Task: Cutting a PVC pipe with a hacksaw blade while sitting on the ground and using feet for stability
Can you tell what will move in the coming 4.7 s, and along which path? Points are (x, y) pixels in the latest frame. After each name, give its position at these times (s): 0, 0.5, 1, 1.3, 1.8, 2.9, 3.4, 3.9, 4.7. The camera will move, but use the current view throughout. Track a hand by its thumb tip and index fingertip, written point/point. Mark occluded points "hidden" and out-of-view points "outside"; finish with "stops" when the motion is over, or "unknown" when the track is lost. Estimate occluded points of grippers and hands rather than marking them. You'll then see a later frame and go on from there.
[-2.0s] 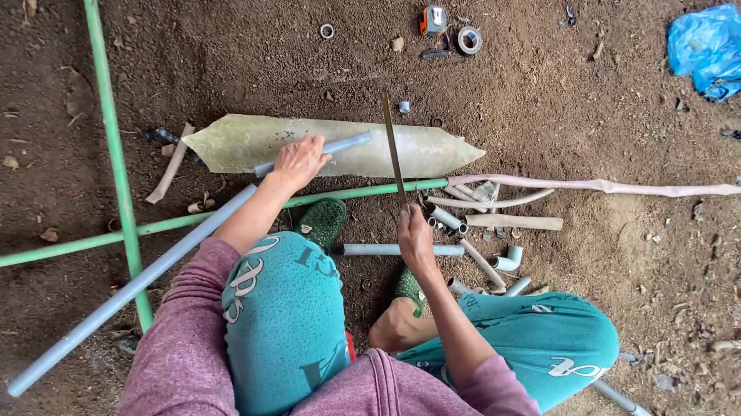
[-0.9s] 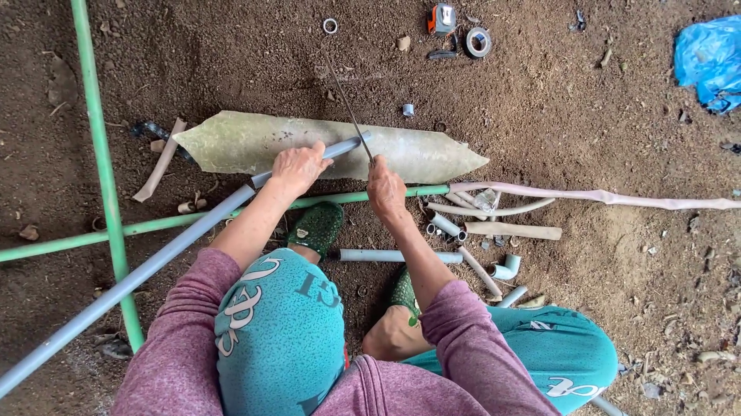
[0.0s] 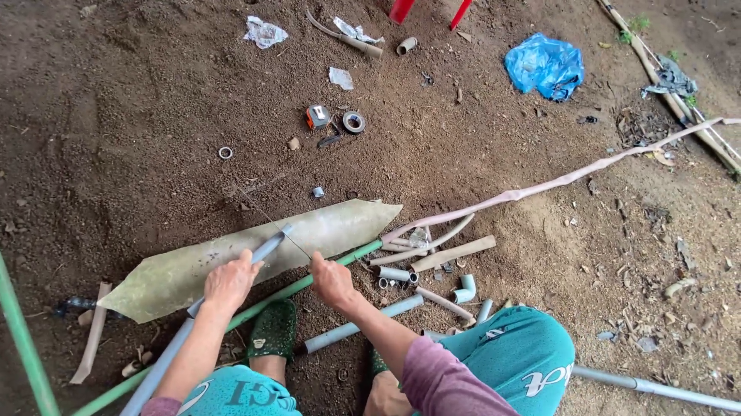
hacksaw blade: (276, 223) (277, 228) (266, 219) (264, 219) (273, 227) (289, 212) (273, 225) (274, 227) (278, 230)
right hand: (309, 266)/(316, 267) (315, 266)/(318, 271) (303, 257)/(304, 261) (301, 254)/(305, 260) (317, 267)/(317, 274) (315, 253)/(316, 263) (312, 263)/(317, 269) stops

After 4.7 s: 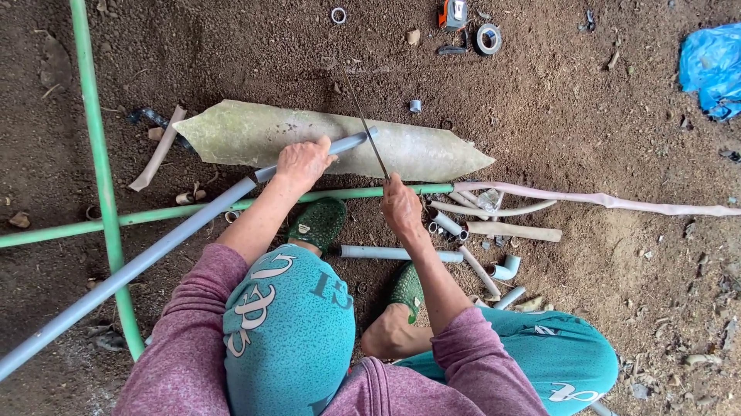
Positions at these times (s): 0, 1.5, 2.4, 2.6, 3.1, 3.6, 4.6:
hacksaw blade: (366, 127) (367, 127) (364, 118) (374, 143) (367, 132) (365, 136) (373, 143)
right hand: (385, 181)/(386, 187) (383, 186)/(386, 182) (374, 165)/(377, 174) (384, 189)/(387, 197) (385, 191)/(387, 194) (384, 188)/(387, 187) (384, 192)/(387, 195)

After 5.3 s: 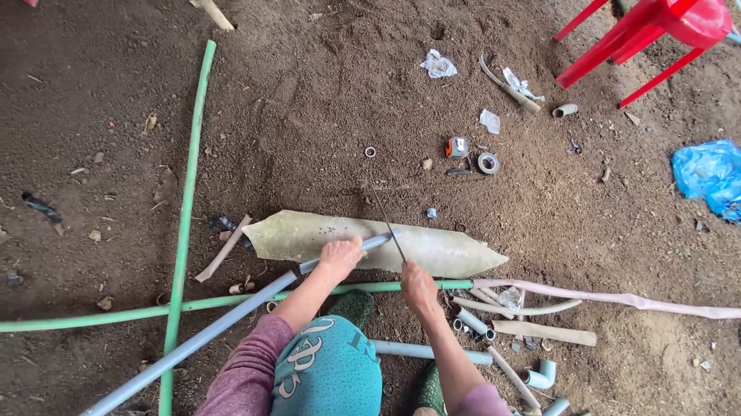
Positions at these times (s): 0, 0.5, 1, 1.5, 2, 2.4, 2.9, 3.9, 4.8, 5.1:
left hand: (362, 251)/(353, 250) (362, 251)/(354, 250) (362, 250)/(354, 250) (362, 250)/(354, 251) (362, 249)/(353, 250) (361, 250)/(353, 249) (360, 252)/(351, 252) (356, 255)/(349, 254) (333, 266)/(329, 263) (330, 265)/(329, 268)

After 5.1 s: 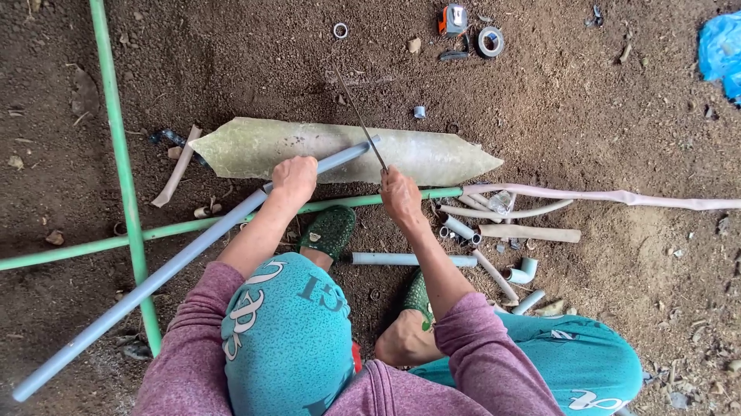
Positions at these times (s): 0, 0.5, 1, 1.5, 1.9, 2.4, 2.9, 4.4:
short gray PVC pipe: (322, 165) (326, 172) (281, 202) (157, 315) (115, 235) (343, 182) (347, 179) (352, 176)
hacksaw blade: (362, 124) (366, 126) (615, 110) (717, 304) (646, 237) (438, 119) (374, 115) (375, 132)
left hand: (307, 176)/(307, 179) (313, 178)/(315, 178) (276, 232)/(270, 232) (196, 339)/(197, 347) (152, 286)/(135, 285) (339, 198)/(327, 191) (350, 184)/(334, 192) (353, 184)/(335, 193)
right hand: (384, 169)/(385, 183) (387, 173)/(388, 186) (610, 208)/(587, 210) (660, 368)/(642, 367) (609, 309)/(595, 303) (456, 158)/(457, 163) (401, 167)/(404, 173) (403, 179)/(404, 186)

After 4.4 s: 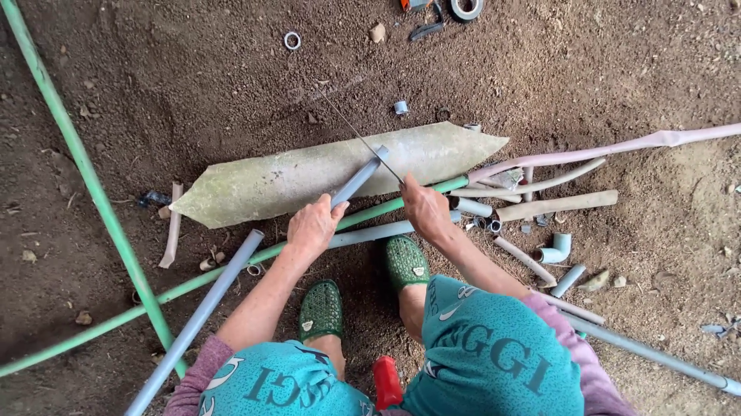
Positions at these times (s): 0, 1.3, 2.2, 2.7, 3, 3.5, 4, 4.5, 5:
hacksaw blade: (361, 139) (368, 149) (368, 151) (370, 154) (352, 139) (356, 140) (361, 146) (366, 151) (371, 156)
right hand: (402, 185)/(405, 191) (407, 197)/(411, 204) (409, 197)/(412, 205) (413, 203)/(416, 213) (390, 179)/(394, 189) (395, 184)/(398, 192) (403, 190)/(404, 199) (406, 193)/(408, 203) (412, 202)/(415, 212)

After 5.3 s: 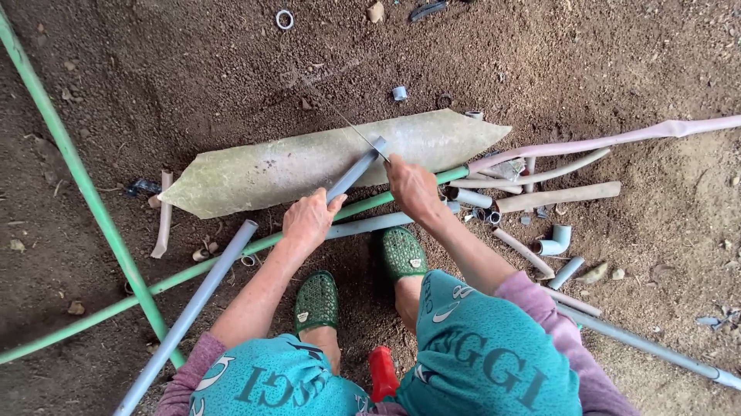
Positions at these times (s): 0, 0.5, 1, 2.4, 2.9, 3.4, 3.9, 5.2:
hacksaw blade: (346, 120) (346, 119) (346, 120) (354, 122) (371, 134) (356, 122) (366, 134) (348, 115)
right hand: (385, 163)/(392, 174) (387, 160)/(391, 170) (385, 164)/(393, 172) (393, 164)/(395, 174) (412, 186)/(414, 200) (392, 170)/(399, 179) (409, 185)/(413, 195) (387, 162)/(394, 172)

